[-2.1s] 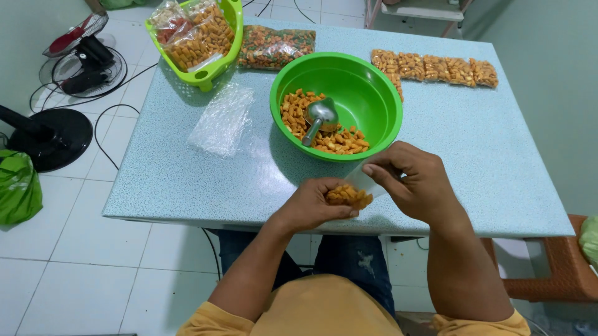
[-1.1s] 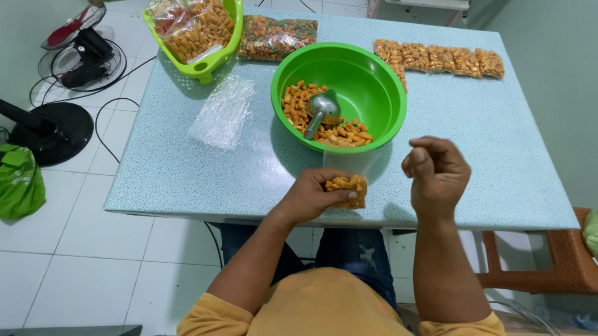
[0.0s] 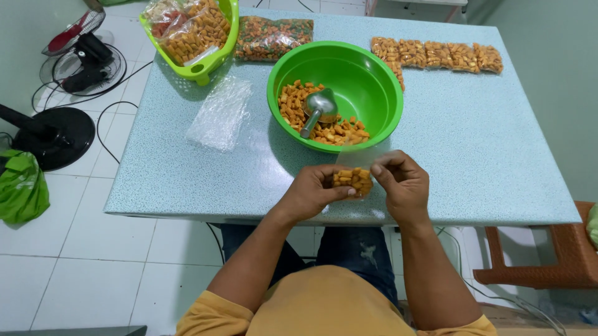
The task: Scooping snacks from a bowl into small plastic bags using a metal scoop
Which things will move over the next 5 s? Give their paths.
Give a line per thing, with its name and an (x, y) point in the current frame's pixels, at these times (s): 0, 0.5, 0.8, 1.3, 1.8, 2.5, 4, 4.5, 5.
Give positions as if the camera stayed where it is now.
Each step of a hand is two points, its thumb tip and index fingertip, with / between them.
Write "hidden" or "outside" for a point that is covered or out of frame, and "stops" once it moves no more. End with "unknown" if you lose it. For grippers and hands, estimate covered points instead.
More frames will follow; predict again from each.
small clear bag of orange snacks: (353, 180) (355, 175) (354, 175) (356, 173) (357, 175) (366, 182) (420, 183) (439, 178) (417, 175)
left hand: (355, 191)/(357, 171) (354, 194)/(356, 170) (351, 191)/(352, 170) (353, 192)/(354, 171) (355, 191)/(355, 172) (363, 195)/(364, 171) (408, 205)/(420, 199) (452, 147)/(455, 140) (409, 199)/(419, 189)
right hand: (375, 166)/(378, 165) (359, 181)/(364, 167) (352, 192)/(354, 173) (356, 191)/(360, 174) (361, 186)/(364, 170) (385, 171)/(384, 165) (426, 210)/(425, 202) (474, 153)/(466, 158) (432, 208)/(432, 196)

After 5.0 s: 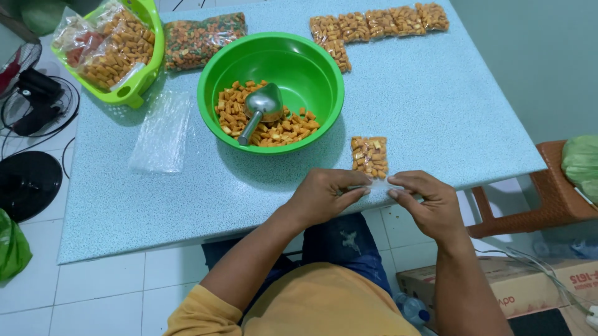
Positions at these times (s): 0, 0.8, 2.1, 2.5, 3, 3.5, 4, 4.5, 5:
small clear bag of orange snacks: (370, 160) (371, 161) (375, 169) (373, 169) (364, 190) (370, 197) (363, 180) (361, 175) (382, 126)
left hand: (365, 187)/(373, 174) (364, 181)/(370, 173) (363, 159)/(364, 157) (370, 159)/(363, 149) (365, 173)/(355, 154) (363, 209)/(370, 179) (360, 191)/(359, 177) (363, 175)/(363, 161) (375, 151)/(363, 132)
right hand: (392, 190)/(390, 178) (387, 194)/(391, 172) (393, 171)/(391, 164) (365, 192)/(378, 165) (363, 207)/(365, 178) (377, 201)/(373, 181) (369, 195)/(371, 176) (361, 181)/(366, 181) (388, 142)/(392, 142)

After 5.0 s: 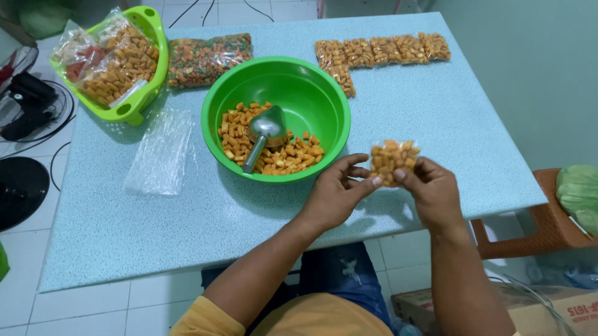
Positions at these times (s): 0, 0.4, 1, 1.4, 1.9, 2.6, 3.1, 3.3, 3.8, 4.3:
small clear bag of orange snacks: (393, 162) (375, 74) (363, 66) (362, 68) (364, 73) (365, 72) (357, 67) (361, 71) stops
left hand: (380, 181)/(368, 159) (368, 182)/(371, 172) (372, 185)/(375, 180) (371, 187)/(375, 181) stops
right hand: (393, 170)/(397, 170) (383, 68)/(382, 79) (368, 62)/(373, 70) (367, 64)/(375, 75) (360, 62)/(381, 61) (367, 88)/(375, 56) (347, 68)/(362, 39) (340, 80)/(357, 54) (323, 101)/(335, 64) (344, 70)/(359, 40)

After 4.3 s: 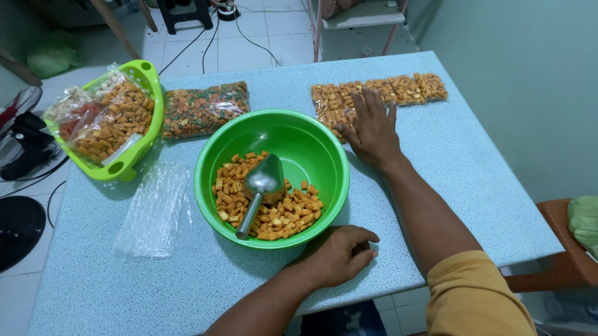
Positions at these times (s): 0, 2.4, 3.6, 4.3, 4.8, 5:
left hand: (376, 253)/(379, 243) (571, 316)/(539, 327) (139, 230)/(123, 216) (138, 237)/(135, 221) (133, 231)/(127, 220) (126, 233)/(120, 220)
right hand: (340, 125)/(354, 93) (361, 111)/(383, 89) (347, 115)/(361, 93) stops

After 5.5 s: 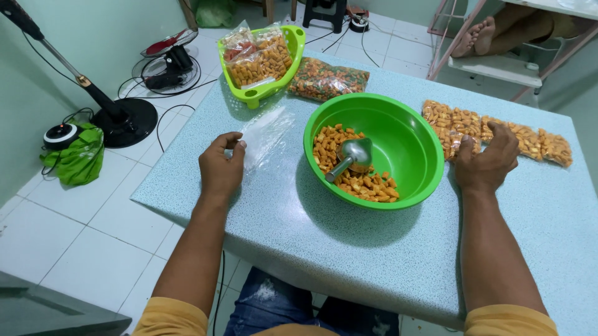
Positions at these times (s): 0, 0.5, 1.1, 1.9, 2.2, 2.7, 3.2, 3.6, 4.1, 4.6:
empty clear plastic bag: (265, 133) (265, 131) (263, 125) (281, 99) (396, 90) (405, 99) (411, 98) (411, 103) (400, 128) (400, 139)
left hand: (242, 143)/(242, 136) (243, 144)/(243, 137) (238, 137)/(240, 130) (260, 121)/(260, 109) (365, 104)/(376, 67) (384, 40)/(398, 29) (382, 72)/(388, 55) (382, 71)/(385, 67) (383, 71)/(381, 67) (394, 95)/(391, 93)
right hand: (467, 140)/(491, 125) (468, 140)/(491, 124) (467, 140)/(491, 124) (499, 114)/(516, 100) (405, 137)/(443, 63) (422, 102)/(426, 103) (427, 97)/(430, 105) (428, 98)/(432, 108) (417, 113)/(419, 113) (417, 113)/(433, 67)

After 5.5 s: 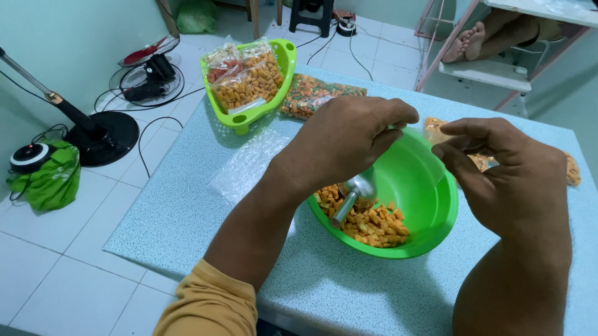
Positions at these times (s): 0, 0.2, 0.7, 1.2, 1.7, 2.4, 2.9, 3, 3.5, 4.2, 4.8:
empty clear plastic bag: (420, 173) (422, 172) (423, 178) (426, 179) (428, 159) (444, 138) (447, 138) (450, 136) (444, 133) (436, 113) (440, 108)
left hand: (400, 134)/(413, 117) (401, 136)/(413, 120) (401, 138)/(413, 121) (404, 141)/(420, 128) (402, 133)/(409, 114) (444, 157)/(450, 121) (446, 158)/(454, 125) (444, 165)/(453, 121) (421, 127)/(425, 121) (431, 117)/(434, 118) (426, 134)/(432, 106)
right hand: (443, 149)/(452, 126) (444, 143)/(454, 120) (451, 138)/(457, 132) (444, 145)/(440, 132) (464, 125)/(494, 114) (443, 142)/(447, 143) (450, 136)/(477, 134) (461, 136)/(498, 131) (454, 130)/(489, 131) (442, 132)/(437, 131) (433, 143)/(455, 131)

